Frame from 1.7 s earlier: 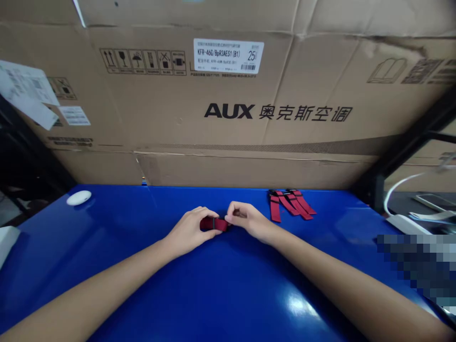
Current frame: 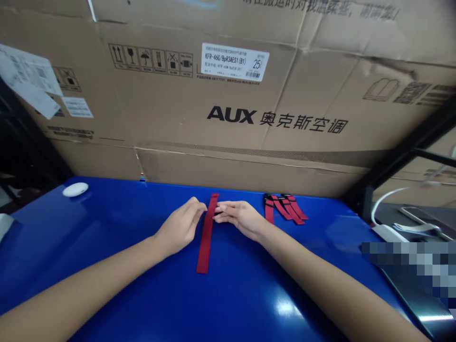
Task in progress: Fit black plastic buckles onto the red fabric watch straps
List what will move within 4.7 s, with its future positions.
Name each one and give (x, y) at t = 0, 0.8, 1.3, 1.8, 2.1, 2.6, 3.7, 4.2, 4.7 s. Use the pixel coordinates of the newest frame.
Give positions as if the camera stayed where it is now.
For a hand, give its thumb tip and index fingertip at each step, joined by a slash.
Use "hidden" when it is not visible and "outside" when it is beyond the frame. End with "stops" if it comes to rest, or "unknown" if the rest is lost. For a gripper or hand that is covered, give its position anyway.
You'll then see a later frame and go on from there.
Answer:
red fabric watch strap: (207, 233) (180, 217) stops
red fabric watch strap: (269, 211) (234, 225) (220, 237) (226, 239) (223, 243) (235, 240) (271, 236) (193, 224) (190, 219)
red fabric watch strap: (282, 209) (282, 209) (282, 209) (282, 209) (282, 209) (282, 209) hidden hidden (243, 214)
black plastic buckle pieces: (268, 198) (239, 212) (232, 231) (238, 235) (225, 241) (220, 240) hidden hidden hidden
black plastic buckle pieces: (275, 198) (275, 198) (275, 198) (275, 198) (275, 198) (275, 198) hidden hidden (258, 207)
left hand: (200, 213)/(208, 213) (174, 205)/(174, 197) (221, 238)/(217, 224) (226, 243)/(226, 234) (226, 245)/(227, 236) (228, 244)/(228, 233) (231, 248)/(232, 258) (195, 209)/(191, 213) (179, 206)/(172, 204)
right hand: (221, 205)/(220, 206) (247, 223)/(233, 206) (231, 235)/(225, 225) (235, 240)/(232, 230) (230, 242)/(236, 236) (244, 228)/(249, 233) (265, 199)/(268, 205) (254, 213)/(255, 205) (254, 215)/(247, 203)

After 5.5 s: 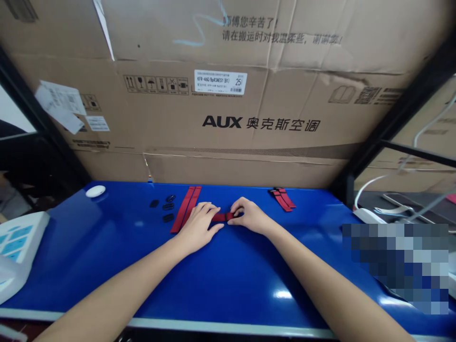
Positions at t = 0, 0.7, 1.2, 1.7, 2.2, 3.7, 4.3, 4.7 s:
red fabric watch strap: (222, 218) (225, 225) (228, 222) (230, 224) (242, 203) (245, 209) (201, 218) (194, 207)
red fabric watch strap: (282, 201) (282, 201) (282, 201) (282, 201) (282, 201) (282, 201) (282, 201) (265, 197)
black plastic buckle pieces: (234, 216) (222, 225) (220, 223) (217, 226) (218, 223) (204, 214) (200, 204) hidden
left hand: (222, 225)/(224, 211) (227, 232)/(230, 223) (226, 229)/(229, 219) (224, 232)/(225, 226) (227, 226)/(223, 232) (214, 210)/(214, 217) (206, 202)/(203, 210) (173, 201)/(177, 197)
right hand: (229, 222)/(234, 211) (226, 225)/(232, 224) (231, 219)/(235, 222) (231, 220)/(235, 224) (236, 211)/(236, 211) (241, 199)/(245, 200) (235, 201)/(239, 194) (249, 207)/(257, 205)

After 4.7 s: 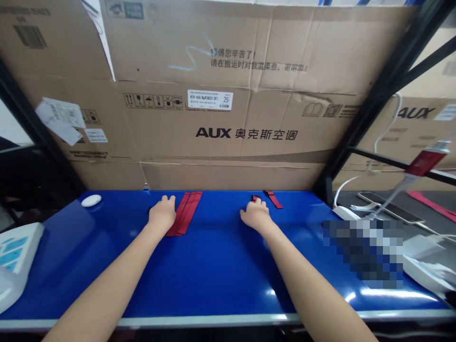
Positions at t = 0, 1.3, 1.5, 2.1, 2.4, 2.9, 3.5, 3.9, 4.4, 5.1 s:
red fabric watch strap: (255, 199) (211, 220) (211, 219) (213, 220) stops
left hand: (169, 206)/(174, 203) (217, 224)/(215, 220) stops
right hand: (242, 210)/(249, 207) (218, 221)/(215, 219) (218, 218)/(216, 217) (219, 218)/(217, 217) (218, 220)/(216, 217) (220, 217)/(219, 214) (220, 217)/(219, 216) (220, 216)/(219, 216) (221, 216)/(220, 216) (218, 224)/(218, 218)

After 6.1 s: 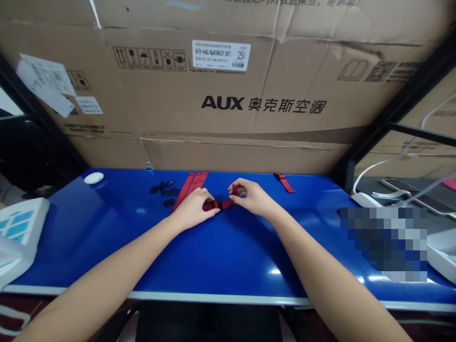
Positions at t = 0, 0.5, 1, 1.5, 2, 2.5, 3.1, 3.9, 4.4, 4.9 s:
red fabric watch strap: (227, 202) (227, 200) (234, 196) (238, 207) (211, 211) (196, 193) (198, 187) stops
red fabric watch strap: (286, 184) (286, 184) (286, 184) (286, 184) (286, 184) (266, 187) (247, 189) (225, 196) (218, 202) (221, 204)
black plastic buckle pieces: (217, 204) (213, 203) (211, 203) (208, 195) hidden hidden hidden hidden hidden hidden
black plastic buckle pieces: (280, 176) (280, 176) (280, 176) (280, 176) (280, 176) hidden hidden (239, 195) (226, 201) (226, 203)
left hand: (219, 210)/(215, 204) (222, 211)/(219, 202) (220, 210)/(217, 202) (210, 188)/(213, 192) (224, 199)/(225, 210) (196, 183)/(191, 195) (169, 190)/(173, 183) (216, 205)/(218, 195) (226, 209)/(223, 201) (226, 211)/(223, 203)
right hand: (230, 197)/(230, 191) (232, 194)/(232, 188) (248, 185)/(250, 183) (257, 190)/(256, 188) (238, 198)/(228, 186) (271, 178)/(270, 176) (251, 191)/(251, 188) (239, 200)/(238, 194) (228, 205)/(226, 201) (231, 206)/(228, 201)

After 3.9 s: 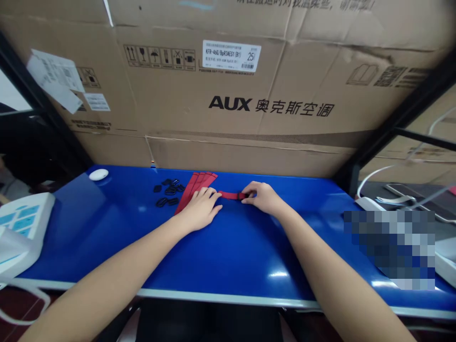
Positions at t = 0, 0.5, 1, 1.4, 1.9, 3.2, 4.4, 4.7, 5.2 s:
red fabric watch strap: (230, 196) (224, 202) (227, 203) (229, 204) (229, 205) (231, 206) (228, 207) (230, 207) (238, 201)
black plastic buckle pieces: (244, 196) (231, 201) (231, 203) (226, 204) stops
left hand: (221, 205)/(222, 195) (231, 209)/(228, 201) (231, 211)/(228, 203) (232, 212)/(228, 204) (232, 213)/(229, 205) (231, 214)/(228, 205) (231, 213)/(226, 207) (229, 213)/(226, 207) (232, 214)/(229, 201)
right hand: (244, 201)/(242, 195) (233, 206)/(231, 201) (236, 206)/(233, 201) (239, 207)/(234, 202) (239, 207)/(234, 202) (236, 209)/(232, 204) (232, 206)/(235, 208) (238, 204)/(240, 206) (239, 194)/(243, 195)

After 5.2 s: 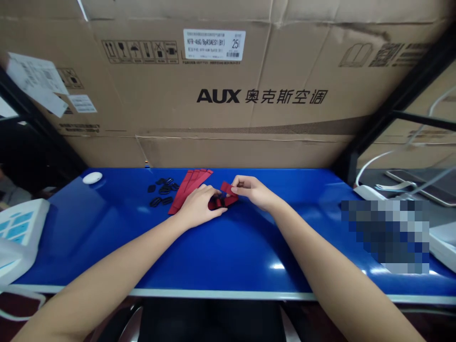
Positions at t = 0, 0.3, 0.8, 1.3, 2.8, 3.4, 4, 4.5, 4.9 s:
red fabric watch strap: (229, 198) (229, 195) (236, 192) (265, 175) (260, 191) (258, 191) (257, 192) (251, 192) (249, 191)
black plastic buckle pieces: (218, 202) (216, 201) (216, 200) (213, 199) (210, 197) (211, 197) (211, 196) (218, 193) (217, 193)
left hand: (226, 210)/(223, 198) (227, 209)/(226, 197) (229, 207)/(230, 195) (225, 204)/(224, 192) (219, 202)/(218, 194) (211, 195)/(213, 193) (217, 201)/(215, 193) (220, 193)/(217, 188) (219, 192)/(216, 187)
right hand: (230, 190)/(235, 191) (232, 188)/(239, 189) (248, 178)/(253, 179) (280, 159)/(284, 160) (228, 189)/(225, 190) (233, 195)/(235, 191) (231, 192)/(230, 194) (227, 191)/(229, 195) (226, 191)/(229, 194)

